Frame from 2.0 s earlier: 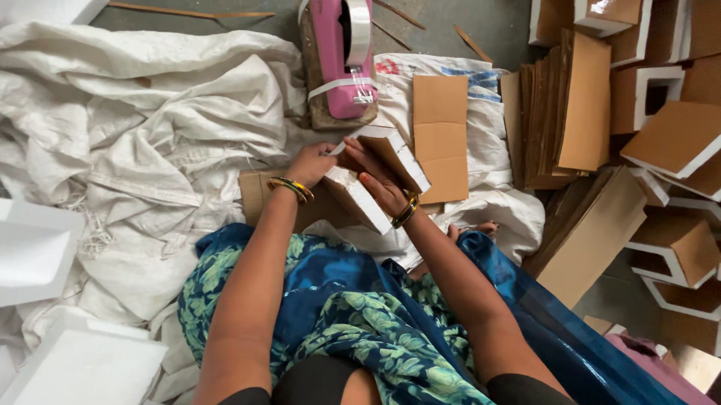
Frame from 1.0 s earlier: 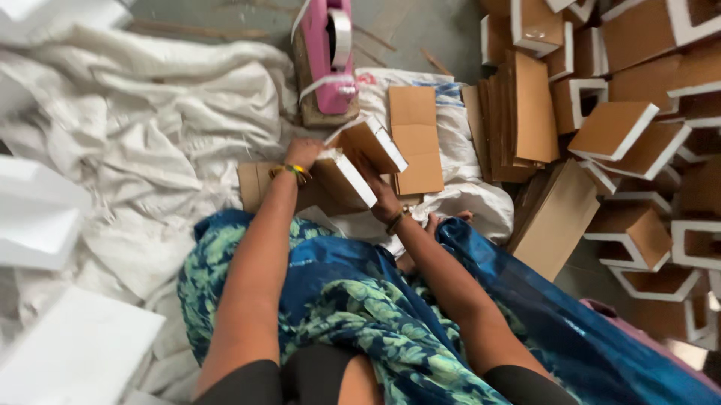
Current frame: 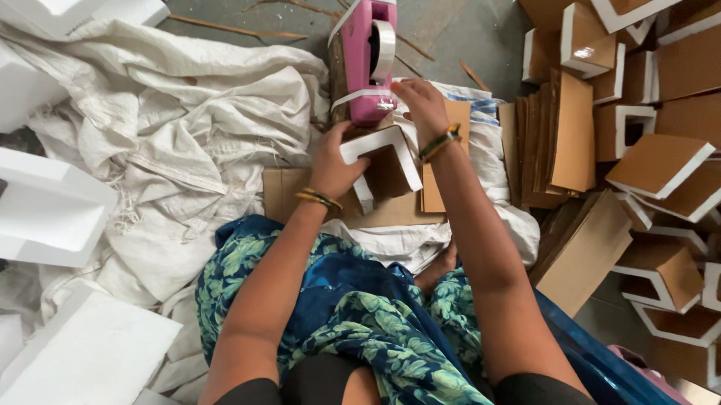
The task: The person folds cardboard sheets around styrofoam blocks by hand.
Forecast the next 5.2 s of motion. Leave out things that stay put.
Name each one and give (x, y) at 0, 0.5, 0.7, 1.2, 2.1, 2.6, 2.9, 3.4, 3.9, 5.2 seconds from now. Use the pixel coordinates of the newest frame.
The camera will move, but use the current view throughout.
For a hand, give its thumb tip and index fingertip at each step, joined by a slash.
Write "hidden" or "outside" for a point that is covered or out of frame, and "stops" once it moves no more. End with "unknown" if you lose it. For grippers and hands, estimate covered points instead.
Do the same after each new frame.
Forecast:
cardboard-covered styrofoam U-block: (381, 165) (375, 164) (377, 167) (382, 181) (385, 193) (388, 178) (386, 180) (389, 194) (409, 182) (413, 178)
left hand: (366, 160)/(345, 120) (359, 149)/(359, 134) (362, 150)/(362, 135) (375, 163)/(365, 145) (371, 170)/(365, 153) (372, 171)/(366, 146) (375, 142)/(374, 144) (371, 155)/(377, 159) (357, 142)/(373, 172) (387, 173)/(379, 146)
right hand: (397, 87)/(395, 86) (393, 140)/(389, 141) (380, 172)/(372, 176) (359, 196)/(355, 193) (377, 151)/(378, 149) (415, 141)/(416, 141) (413, 172)/(397, 175) (379, 157)/(366, 168) (402, 225)/(396, 202) (421, 170)/(392, 157)

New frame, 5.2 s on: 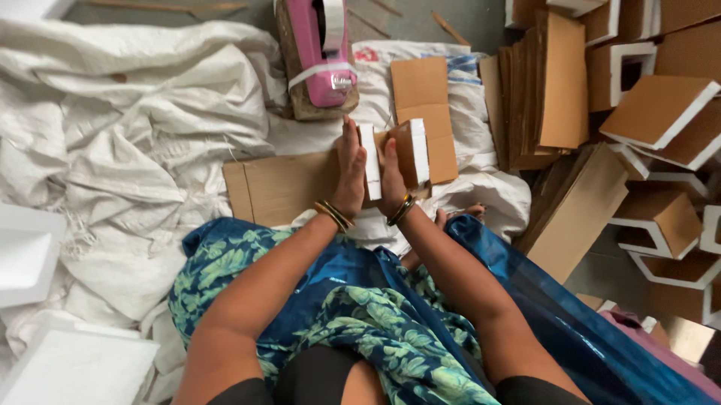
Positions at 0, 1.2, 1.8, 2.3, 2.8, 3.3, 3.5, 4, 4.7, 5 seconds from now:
cardboard-covered styrofoam U-block: (389, 158) (377, 175) (460, 91) hidden hidden hidden hidden hidden hidden hidden
white styrofoam U-block: hidden hidden (85, 361) (86, 181) (353, 158) (361, 151) (366, 155) (356, 171) (358, 148) (358, 149)
long cardboard strip: (304, 186) (304, 186) (304, 186) (304, 186) (304, 186) (304, 186) (310, 185) (296, 195) (280, 175) (266, 186)
left hand: (359, 156)/(348, 126) (395, 159)/(397, 148) (264, 186)/(220, 155) (73, 218)/(44, 190) (339, 175)/(337, 163) (291, 164)/(282, 132) (297, 165)/(295, 142) (292, 141)/(264, 141) (229, 146)/(226, 146) (237, 149)/(231, 149)
right hand: (396, 148)/(366, 136) (423, 161)/(405, 157) (441, 118)/(435, 116) (454, 125)/(452, 114) (407, 143)/(410, 120) (398, 139)/(391, 117) (399, 144)/(391, 127) (390, 141)/(385, 128) (408, 135)/(421, 115) (385, 156)/(401, 117)

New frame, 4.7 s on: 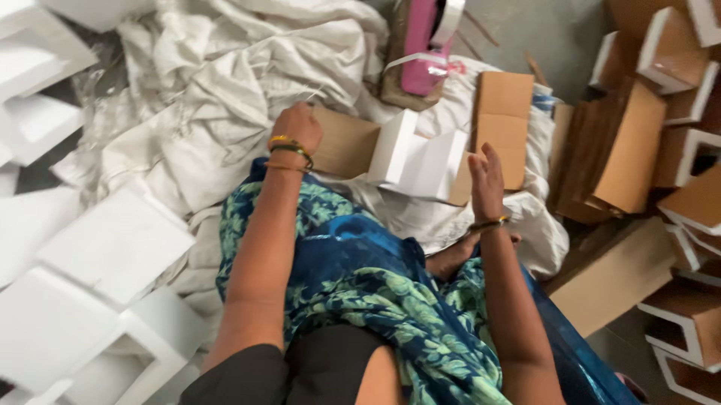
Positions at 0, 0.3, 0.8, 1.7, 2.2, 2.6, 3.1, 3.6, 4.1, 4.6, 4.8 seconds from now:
white styrofoam U-block: (417, 158) (417, 157) (430, 160) (406, 159) (415, 160) (442, 182) (437, 176) (428, 165) (432, 162) (436, 156) (437, 155)
long cardboard strip: (358, 146) (351, 147) (363, 149) (461, 176) (475, 184) (461, 181) (444, 178) (425, 175) (453, 163) (443, 164) (440, 170)
left hand: (309, 116)/(304, 116) (312, 122)/(306, 121) (349, 130)/(339, 123) (401, 162)/(375, 129) (418, 171)/(387, 140) (439, 224)/(432, 140) (420, 206)/(461, 134) (417, 175)/(388, 147) (410, 195)/(426, 111) (418, 193)/(430, 112) (417, 195)/(436, 108)
right hand: (468, 159)/(485, 145) (442, 170)/(469, 139) (451, 171)/(483, 142) (464, 188)/(476, 187) (464, 186)/(457, 172) (484, 212)/(485, 197) (435, 208)/(466, 129) (431, 200)/(467, 130) (455, 172)/(484, 123) (478, 162)/(534, 134) (488, 161)/(536, 143)

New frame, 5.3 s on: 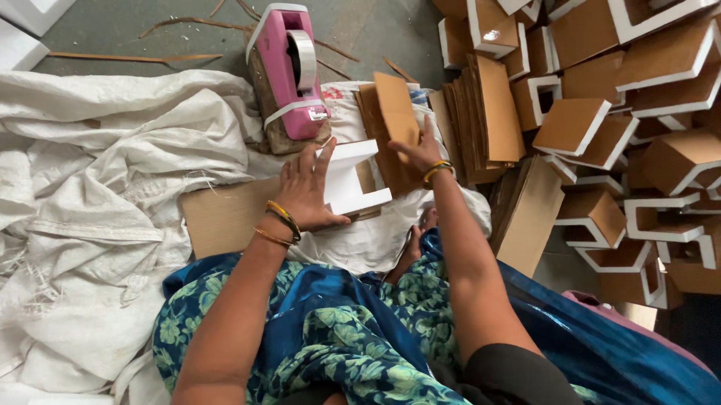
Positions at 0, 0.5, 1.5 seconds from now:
white styrofoam U-block: (351, 178) (333, 190) (336, 174)
short creased cardboard sheet: (399, 124) (363, 171) (338, 181)
left hand: (346, 225)/(331, 139) (349, 211)/(328, 155) (348, 224)/(319, 176)
right hand: (391, 148)/(427, 113) (357, 215)/(364, 173) (343, 189)/(351, 195)

